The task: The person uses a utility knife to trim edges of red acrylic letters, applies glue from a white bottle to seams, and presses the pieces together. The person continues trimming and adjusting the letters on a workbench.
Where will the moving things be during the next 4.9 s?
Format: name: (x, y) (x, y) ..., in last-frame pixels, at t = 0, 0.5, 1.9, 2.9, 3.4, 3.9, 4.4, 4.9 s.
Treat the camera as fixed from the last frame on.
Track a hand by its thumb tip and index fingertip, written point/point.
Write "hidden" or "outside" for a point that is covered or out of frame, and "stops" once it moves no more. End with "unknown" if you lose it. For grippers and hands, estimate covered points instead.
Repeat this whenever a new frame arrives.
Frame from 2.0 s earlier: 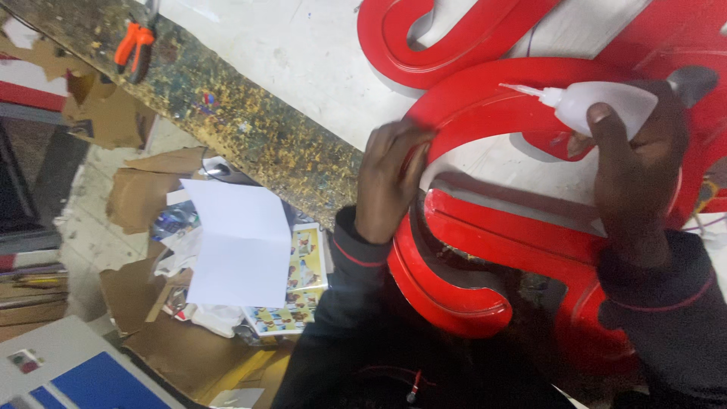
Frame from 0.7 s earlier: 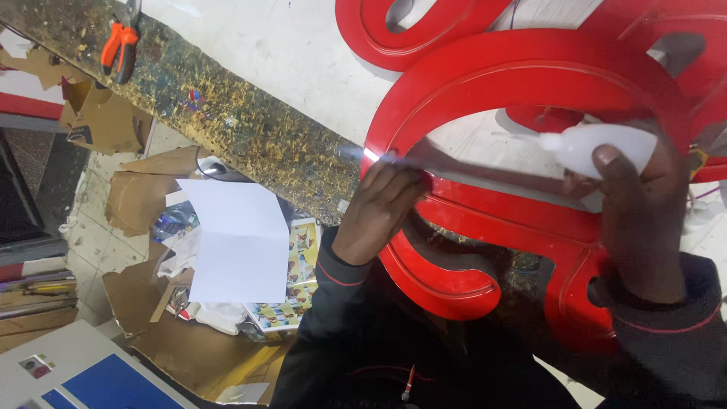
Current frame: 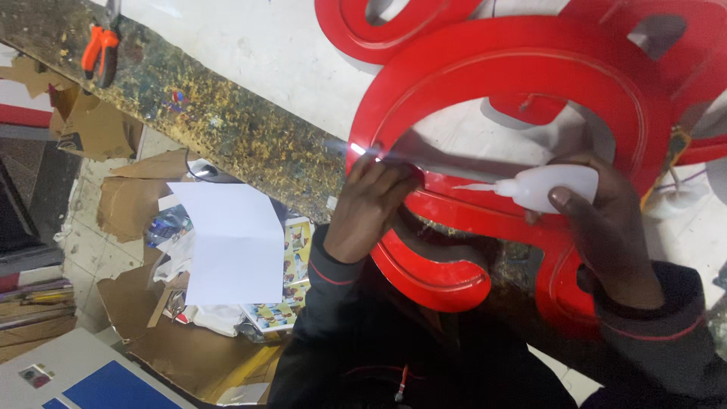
white glue bottle: (552, 187) (557, 183) (494, 186) (490, 195) (487, 197) (492, 206) (492, 204) (504, 212)
large looped red acrylic letter: (500, 214) (498, 215) (484, 205) (469, 208) (466, 211) stops
left hand: (411, 188)/(420, 177) (408, 192)/(411, 187) (420, 209)/(416, 158) stops
right hand: (549, 190)/(536, 175) (556, 187)/(551, 170) (490, 191)/(495, 172) (485, 206)/(495, 175) (480, 208)/(480, 179) (484, 219)/(493, 190) (487, 212)/(483, 182) (494, 223)/(500, 200)

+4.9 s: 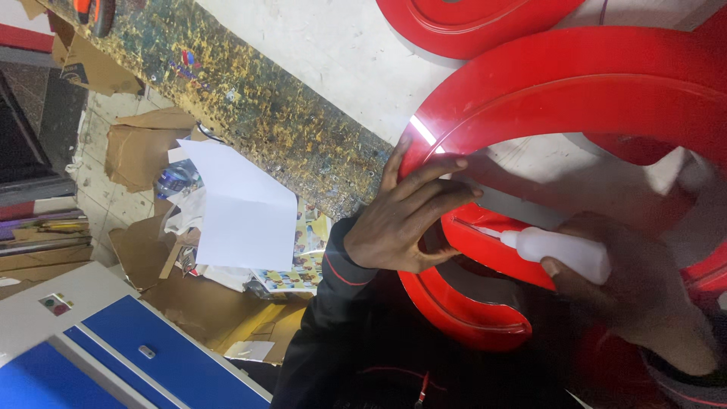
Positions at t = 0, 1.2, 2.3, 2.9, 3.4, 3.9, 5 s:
white glue bottle: (561, 253) (564, 253) (548, 239) (565, 235) (644, 300) (628, 203) (632, 208)
large looped red acrylic letter: (525, 267) (538, 267) (522, 271) (539, 274) (569, 271) (563, 268) (583, 274)
left hand: (469, 249)/(474, 196) (471, 252)/(476, 196) (467, 261)/(471, 199) (465, 257)/(475, 199) (472, 257)/(483, 199) (473, 260)/(487, 203) (473, 263)/(484, 196)
right hand: (547, 266)/(557, 236) (548, 262)/(551, 225) (548, 244)/(563, 207) (563, 234)/(572, 199) (610, 303)/(653, 261) (583, 197)/(607, 156) outside

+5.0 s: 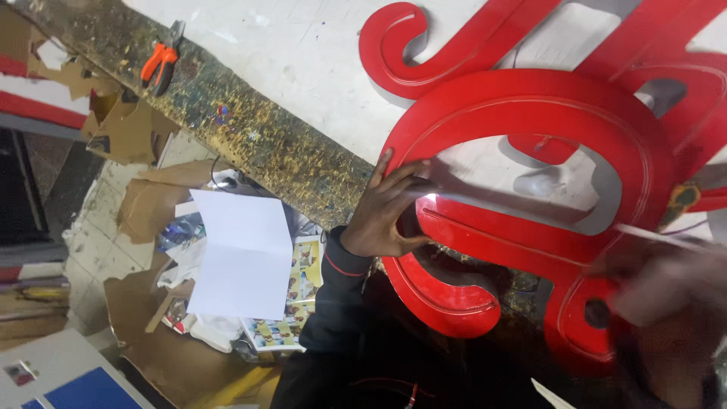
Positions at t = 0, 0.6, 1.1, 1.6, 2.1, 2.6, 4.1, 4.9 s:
large looped red acrylic letter: (517, 239) (491, 251) (481, 250) (484, 252) (486, 253) (485, 253) (514, 244) (514, 247)
white spray pump with tube: (676, 256) (443, 196) (440, 190) (438, 191) (450, 199) (451, 201) (662, 265) (574, 204)
left hand: (437, 242)/(439, 188) (435, 245)/(428, 170) (438, 243)/(428, 172) (439, 241)/(431, 172) (435, 245)/(431, 173) (439, 243)/(433, 174) (440, 244)/(439, 187) (444, 247)/(446, 200)
right hand: (711, 192)/outside (441, 180)/(444, 193) (435, 182)/(465, 213) (428, 177)/(465, 213) (429, 198)/(472, 219) (435, 201)/(478, 220) (594, 267)/(598, 262) (571, 204)/(584, 207)

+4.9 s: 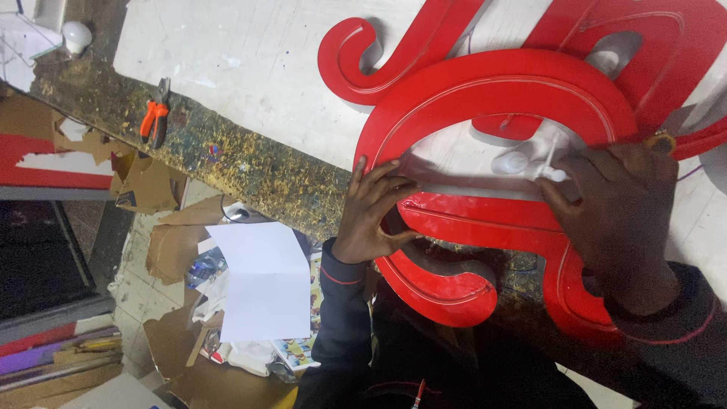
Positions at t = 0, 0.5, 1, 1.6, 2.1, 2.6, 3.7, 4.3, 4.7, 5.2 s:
yellow utility knife: (660, 143) (660, 143) (652, 163) (551, 244) (519, 265) (538, 266) (532, 261) (548, 260) (540, 257) (534, 256)
left hand: (427, 235)/(421, 189) (423, 238)/(418, 189) (424, 235)/(419, 189) (423, 240)/(409, 204) (466, 309)/(483, 289) (482, 306)/(480, 289) (497, 294)/(494, 286) (433, 244)/(437, 240) (375, 167)/(370, 159) (386, 137)/(394, 130)
right hand: (543, 171)/(555, 171) (650, 186)/(686, 190) (626, 194)/(646, 182) (532, 266)/(547, 261) (501, 285)/(513, 275) (517, 285)/(541, 277) (512, 282)/(535, 274) (523, 275)/(543, 274) (515, 272)/(530, 258) (509, 271)/(524, 260)

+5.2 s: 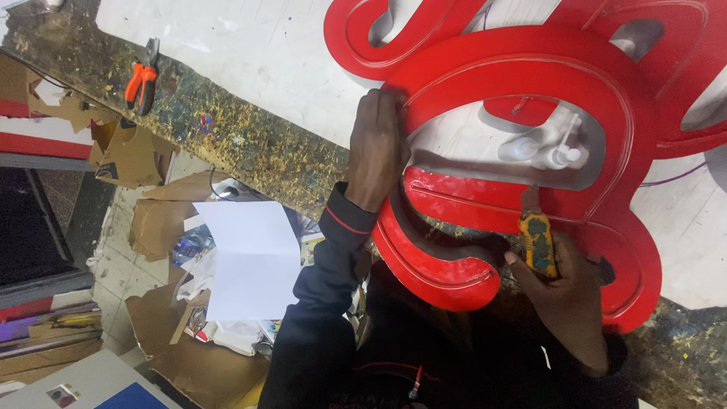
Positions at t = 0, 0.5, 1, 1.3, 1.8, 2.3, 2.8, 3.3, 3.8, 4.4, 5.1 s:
left hand: (394, 111)/(404, 105) (412, 95)/(421, 88) (426, 81)/(428, 80) (493, 69)/(512, 48) (550, 60)/(543, 48) (549, 55)/(551, 53) (480, 212)/(472, 188) (483, 218)/(479, 203) (492, 215)/(485, 208) (486, 220)/(489, 207) (480, 227)/(497, 210)
right hand: (509, 257)/(525, 247) (506, 256)/(522, 248) (501, 257)/(522, 247) (501, 257)/(521, 241) (501, 258)/(524, 252) (502, 258)/(522, 250) (513, 256)/(532, 254) (514, 256)/(537, 254) (514, 257)/(544, 249) (514, 259)/(545, 265) (516, 260)/(538, 260)

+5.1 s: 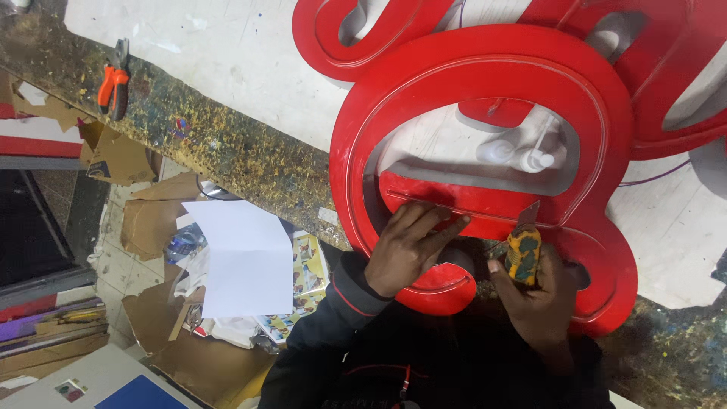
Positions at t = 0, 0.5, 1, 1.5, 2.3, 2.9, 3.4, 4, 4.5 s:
yellow utility knife: (524, 253) (524, 249) (524, 251) (528, 252) (531, 251) (542, 252) (536, 252) (487, 280) (493, 278)
left hand: (453, 232)/(468, 215) (462, 245)/(469, 215) (466, 244)/(472, 219) (458, 230)/(461, 220) (459, 229)/(463, 221) (453, 286)/(459, 283) (458, 286)/(456, 281) (463, 291)/(445, 254) (448, 288)/(455, 259)
right hand: (492, 263)/(515, 262) (492, 260)/(516, 256) (493, 260)/(517, 251) (497, 261)/(516, 245) (499, 260)/(515, 241) (507, 261)/(520, 252) (504, 263)/(517, 248) (474, 286)/(477, 267) (479, 291)/(476, 273)

